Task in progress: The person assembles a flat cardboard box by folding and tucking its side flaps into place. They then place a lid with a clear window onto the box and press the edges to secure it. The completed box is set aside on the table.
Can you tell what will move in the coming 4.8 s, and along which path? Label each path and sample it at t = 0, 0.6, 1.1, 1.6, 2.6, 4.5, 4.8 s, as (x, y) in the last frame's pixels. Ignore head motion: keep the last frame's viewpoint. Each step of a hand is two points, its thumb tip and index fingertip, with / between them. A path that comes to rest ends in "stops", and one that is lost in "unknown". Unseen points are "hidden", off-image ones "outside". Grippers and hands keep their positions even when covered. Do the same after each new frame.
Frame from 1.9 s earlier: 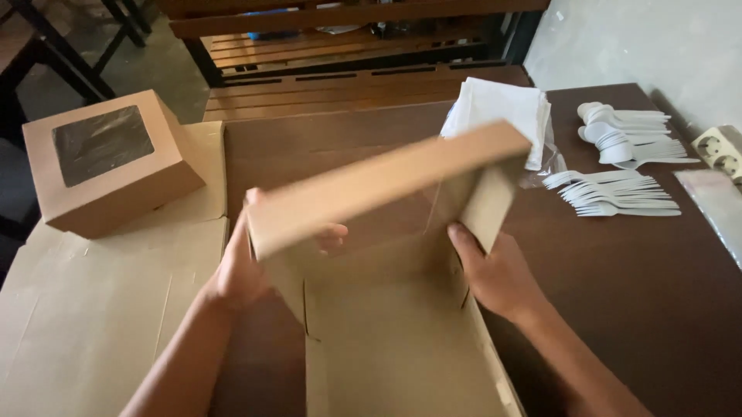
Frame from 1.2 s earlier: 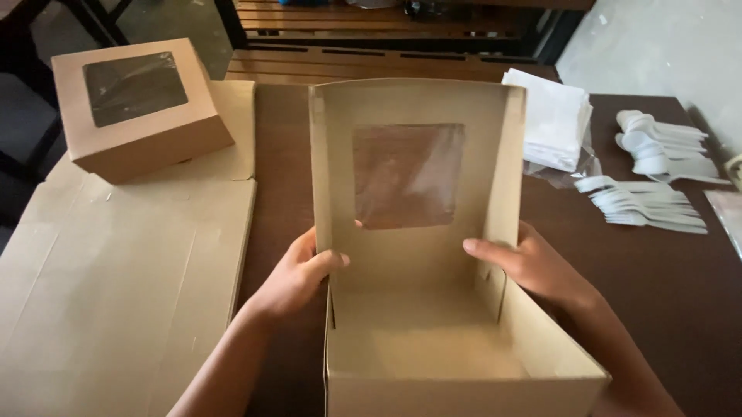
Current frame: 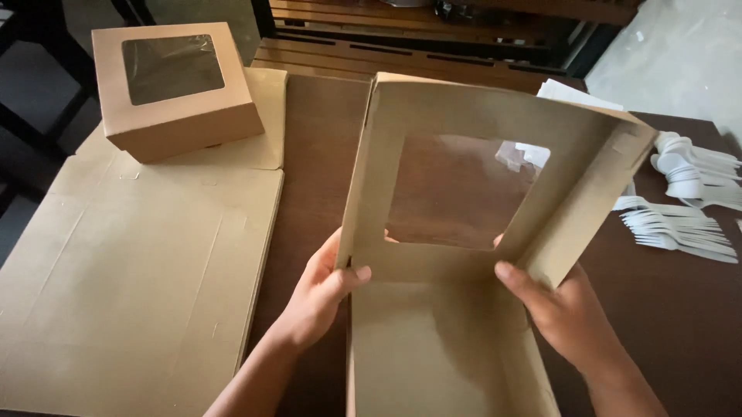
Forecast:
brown cardboard box with clear window lid: (458, 264) (454, 272) (559, 329) (543, 324) (535, 321) (522, 320) (518, 323)
left hand: (367, 271)/(386, 238) (423, 344)/(367, 274) (463, 368)/(396, 262) (461, 374)/(393, 263) (458, 361)/(394, 309) (445, 343)/(393, 289) (437, 333)/(402, 280)
right hand: (503, 266)/(496, 245) (457, 274)/(437, 249) (452, 306)/(414, 300) (472, 327)/(425, 301) (474, 331)/(448, 317) unknown

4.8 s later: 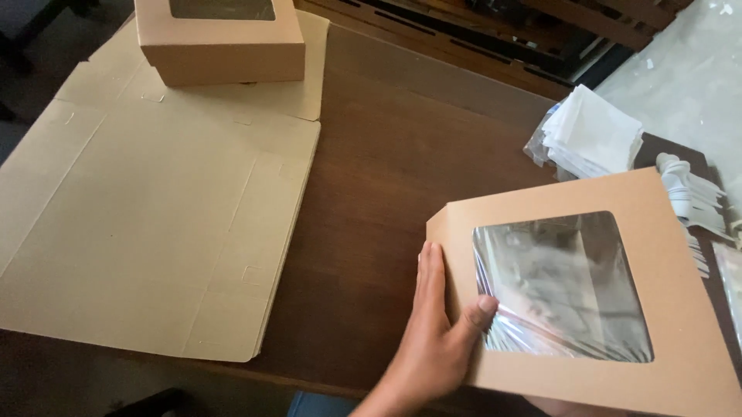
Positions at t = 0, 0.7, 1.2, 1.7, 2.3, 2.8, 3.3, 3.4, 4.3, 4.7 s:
brown cardboard box with clear window lid: (565, 295) (561, 275) (565, 269) (558, 259) (534, 265) (542, 306) (523, 300) (522, 297) (531, 324) (542, 327)
left hand: (488, 297)/(442, 247) (500, 405)/(448, 281) (486, 365)/(463, 266) (482, 352)/(474, 248) (423, 292)/(443, 218) (425, 324)/(435, 251) (430, 309)/(431, 253) (425, 311)/(432, 253) (394, 324)/(438, 262) (482, 342)/(454, 266)

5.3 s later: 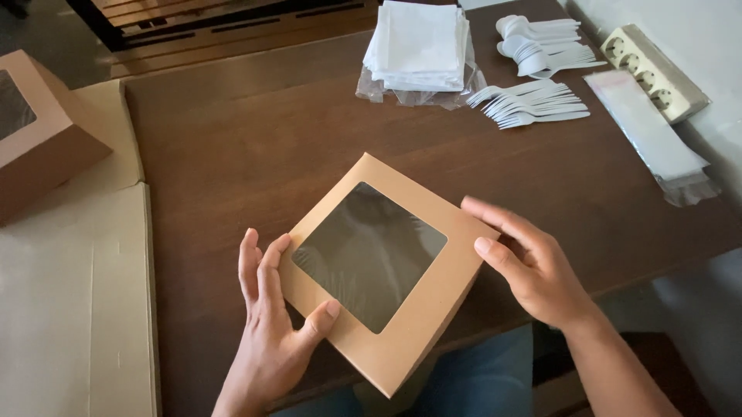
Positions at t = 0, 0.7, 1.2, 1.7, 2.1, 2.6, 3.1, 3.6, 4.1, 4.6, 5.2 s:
brown cardboard box with clear window lid: (377, 269) (354, 230) (359, 228) (364, 225) (342, 238) (325, 231) (331, 230) (311, 236) (290, 247) (302, 242) (330, 234)
left hand: (335, 302)/(292, 242) (305, 240)/(308, 209) (420, 311)/(438, 222) (419, 292)/(451, 224) (281, 336)/(281, 254) (297, 336)/(287, 338) (295, 337)/(289, 327) (291, 334)/(290, 324) (285, 334)/(286, 320) (284, 335)/(293, 322) (281, 180)/(259, 195)
right hand: (482, 241)/(470, 202) (447, 264)/(451, 240) (442, 268)/(442, 247) (455, 275)/(465, 233) (427, 280)/(426, 248) (410, 276)/(415, 243) (418, 281)/(424, 248) (345, 322)/(317, 280) (311, 325)/(293, 294) (315, 325)/(302, 295) (314, 345)/(310, 311)

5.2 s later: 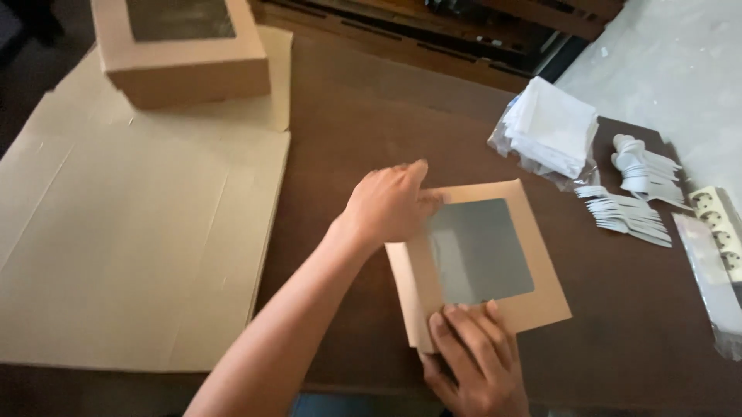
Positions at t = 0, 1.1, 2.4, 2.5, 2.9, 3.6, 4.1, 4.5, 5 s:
brown cardboard box with clear window lid: (478, 261) (492, 261) (507, 301) (505, 302) (500, 301) (499, 302) (505, 303) (506, 302) (492, 291)
left hand: (440, 193)/(411, 197) (455, 183)/(430, 204) (451, 260)/(436, 248) (453, 232)/(448, 245) (459, 215)/(416, 206) (454, 219)/(427, 222) (458, 219)/(425, 206) (461, 224)/(420, 196) (456, 207)/(425, 192)
right hand: (424, 353)/(435, 321) (440, 323)/(450, 318) (464, 236)/(452, 203) (464, 238)/(453, 205) (463, 237)/(450, 207) (462, 238)/(450, 203) (505, 218)/(493, 198) (547, 226)/(528, 210) (536, 229)/(518, 214)

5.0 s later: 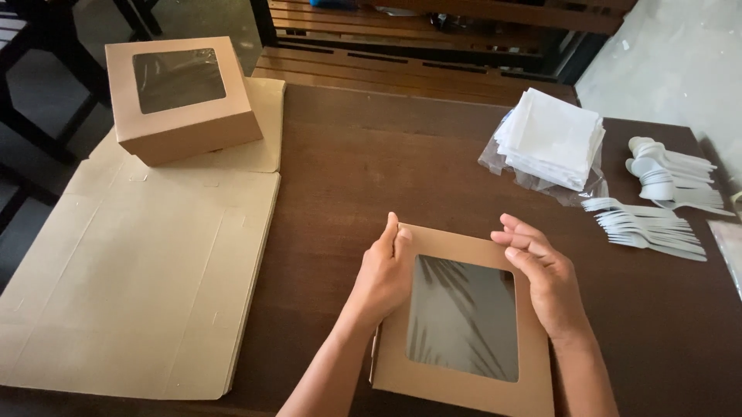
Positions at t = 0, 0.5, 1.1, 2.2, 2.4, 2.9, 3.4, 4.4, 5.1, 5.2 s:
brown cardboard box with clear window lid: (461, 319) (445, 316) (440, 318) stops
left hand: (411, 235)/(395, 219) (393, 231)/(386, 263) (388, 256)/(372, 283) (360, 326)/(355, 303) (354, 329)/(356, 302) (352, 337)/(357, 306) (369, 289)/(359, 317) (384, 255)/(352, 274) (371, 309)/(332, 330) (379, 339)/(322, 354)
right hand: (507, 251)/(492, 235) (496, 255)/(482, 243) stops

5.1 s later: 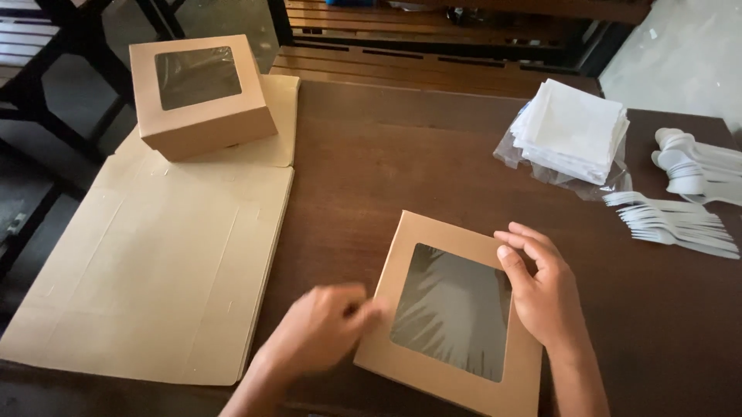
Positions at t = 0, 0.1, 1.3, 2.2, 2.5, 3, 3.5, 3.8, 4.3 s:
brown cardboard box with clear window lid: (451, 315) (451, 315) (451, 313) (465, 320) (477, 323) (479, 331) (478, 327) (455, 256) (441, 235)
left hand: (380, 300)/(341, 320) (388, 331)/(331, 344) (404, 213)/(376, 231) (407, 215)/(426, 219) (406, 219)/(424, 230) (416, 227)/(435, 233) (413, 222)/(433, 229) (397, 184)/(398, 169) (468, 310)/(423, 217)
right hand: (505, 250)/(495, 236) (506, 250)/(495, 237) (506, 250)/(493, 236) (425, 231)/(425, 239) (416, 233)/(416, 237) (507, 253)/(516, 257) (544, 245)/(547, 254) (507, 178)/(507, 187) (489, 163)/(512, 187)

